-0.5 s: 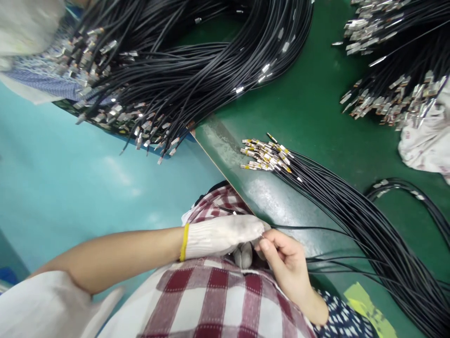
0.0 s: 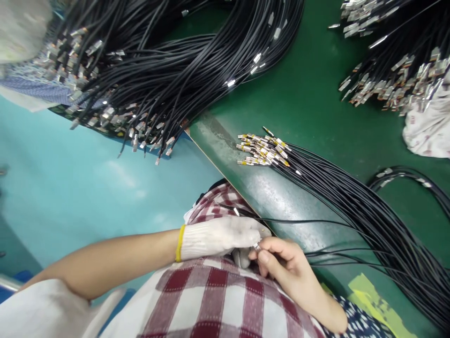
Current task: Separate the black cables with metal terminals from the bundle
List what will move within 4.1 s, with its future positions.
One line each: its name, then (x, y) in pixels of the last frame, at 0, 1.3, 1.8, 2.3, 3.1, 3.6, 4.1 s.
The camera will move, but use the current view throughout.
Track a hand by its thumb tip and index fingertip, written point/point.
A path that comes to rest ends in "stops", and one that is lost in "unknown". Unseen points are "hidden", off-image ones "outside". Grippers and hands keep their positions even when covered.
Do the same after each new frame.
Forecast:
black cable with metal terminal: (257, 247) (259, 244) (259, 244) (255, 219) (255, 219) hidden hidden
black cable with metal terminal: hidden hidden hidden hidden (293, 192) (275, 211) (273, 219)
left hand: (270, 234)/(260, 252) (277, 233)/(265, 252) (272, 232)/(269, 252) (238, 202)/(249, 194) (259, 200)/(261, 201) (265, 202)/(260, 218) (276, 207)/(262, 226)
right hand: (256, 250)/(254, 265) (259, 249)/(254, 258) (259, 247)/(262, 264) (291, 199)/(297, 191) (316, 202)/(317, 204) (306, 202)/(293, 192) (275, 221)/(278, 242)

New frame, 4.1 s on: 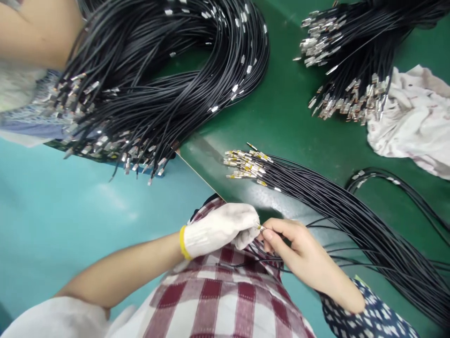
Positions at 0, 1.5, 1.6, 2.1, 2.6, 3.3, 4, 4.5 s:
black cable with metal terminal: (262, 228) (264, 219) (264, 220) (251, 218) hidden hidden hidden hidden
black cable with metal terminal: hidden (261, 192) (261, 192) (268, 191) (272, 211) (261, 212) stops
left hand: (262, 216)/(251, 236) (268, 209)/(257, 230) (268, 208)/(257, 229) (241, 226)/(232, 234) (255, 204)/(258, 212) (254, 210)/(252, 222) (270, 204)/(261, 223) (268, 204)/(260, 222)
right hand: (263, 229)/(268, 250) (261, 221)/(266, 239) (261, 220)/(265, 239) (277, 200)/(278, 197) (276, 215)/(274, 213) (261, 215)/(262, 226) (261, 212)/(263, 224) (261, 211)/(264, 224)

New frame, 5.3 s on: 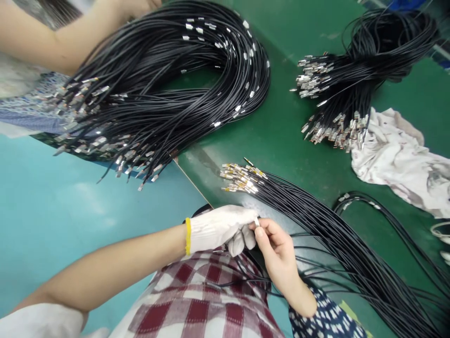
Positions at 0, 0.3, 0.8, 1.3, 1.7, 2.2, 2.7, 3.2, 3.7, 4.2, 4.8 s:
black cable with metal terminal: (257, 222) (258, 223) (259, 223) (259, 224) (242, 218) (242, 218) hidden hidden hidden hidden hidden
black cable with metal terminal: hidden hidden hidden hidden hidden (259, 196) (246, 227) (246, 223) stops
left hand: (261, 217)/(253, 238) (265, 220)/(253, 238) (267, 216)/(254, 236) (270, 217)/(253, 235) (233, 206)/(231, 217) (236, 213)/(234, 222) (239, 220)/(239, 231) (248, 216)/(236, 227) (249, 210)/(231, 241) (251, 212)/(229, 240) (248, 213)/(230, 242)
right hand: (258, 228)/(251, 234) (257, 227)/(253, 235) (258, 225)/(255, 235) (258, 225)/(254, 235) (246, 241)/(243, 228) (268, 202)/(272, 206) (252, 230)/(250, 226) (245, 222)/(250, 242) (243, 220)/(243, 235) stops

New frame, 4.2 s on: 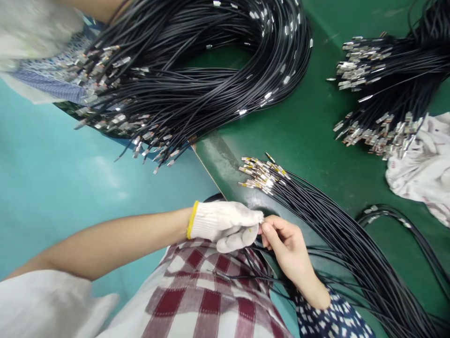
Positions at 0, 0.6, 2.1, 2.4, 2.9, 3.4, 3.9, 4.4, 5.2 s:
black cable with metal terminal: hidden hidden hidden (270, 199) (260, 227) (261, 223) stops
left hand: (272, 216)/(246, 241) (268, 216)/(245, 242) (250, 213)/(254, 212) (253, 233)/(247, 244) (255, 221)/(253, 232) (255, 218)/(253, 229) (265, 214)/(254, 234) (267, 217)/(254, 235) (270, 216)/(257, 236)
right hand: (261, 223)/(259, 236) (261, 222)/(259, 239) (280, 211)/(278, 208) (286, 210)/(283, 212) (277, 224)/(271, 215) (264, 225)/(263, 228) (262, 225)/(261, 238) stops

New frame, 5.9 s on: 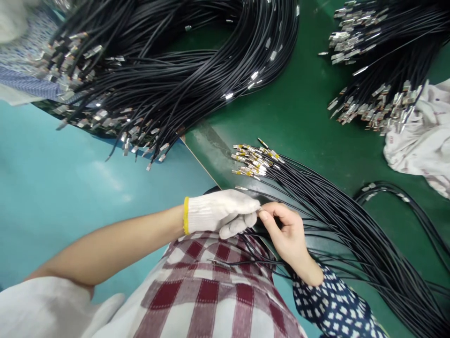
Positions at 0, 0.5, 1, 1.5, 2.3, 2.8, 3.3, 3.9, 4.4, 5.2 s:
black cable with metal terminal: (259, 211) (258, 213) (247, 207) hidden hidden hidden hidden hidden hidden hidden
black cable with metal terminal: (243, 189) (243, 189) (244, 193) (246, 197) (260, 189) (262, 190) (261, 191) (257, 215) hidden hidden
black cable with metal terminal: hidden hidden hidden hidden hidden hidden hidden (251, 186) (252, 198) (250, 196)
left hand: (264, 204)/(250, 223) (260, 206)/(246, 227) (232, 196)/(228, 210) (240, 191)/(240, 201) (268, 178)/(259, 191) (269, 180)/(263, 192) (269, 182)/(267, 191) (248, 216)/(249, 213) (239, 190)/(243, 200) (241, 189)/(244, 200)
right hand: (260, 210)/(259, 219) (261, 213)/(257, 220) (261, 195)/(261, 196) (248, 200)/(246, 210) (259, 191)/(256, 207) (259, 192)/(256, 208) (260, 192)/(257, 210) (270, 191)/(269, 190) (261, 203)/(259, 200) (253, 198)/(251, 203)

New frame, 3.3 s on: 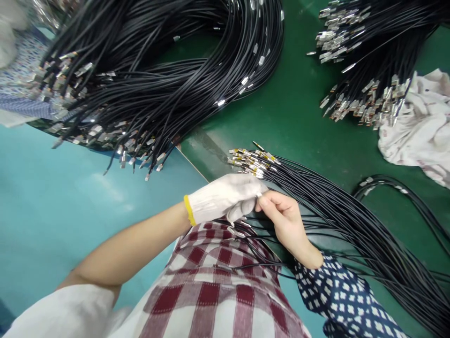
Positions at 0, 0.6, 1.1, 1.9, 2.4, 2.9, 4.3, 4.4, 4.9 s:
black cable with metal terminal: (259, 194) (258, 218) hidden hidden hidden hidden hidden hidden hidden
black cable with metal terminal: hidden (250, 189) (251, 201) (249, 200) (249, 202) (252, 208) (253, 199) stops
left hand: (266, 185)/(265, 194) (248, 219)/(249, 216) (237, 195)/(242, 204) (239, 194)/(243, 205) (241, 197)/(248, 195) (247, 204)/(253, 207) (255, 188)/(254, 196) (260, 189)/(260, 197) (258, 193)/(250, 206)
right hand: (258, 196)/(257, 213) (268, 193)/(268, 192) (260, 206)/(258, 203) (251, 202)/(251, 207) (253, 205)/(253, 212) (253, 209)/(255, 215) (255, 200)/(255, 208) (256, 200)/(255, 207) (255, 196)/(257, 207)

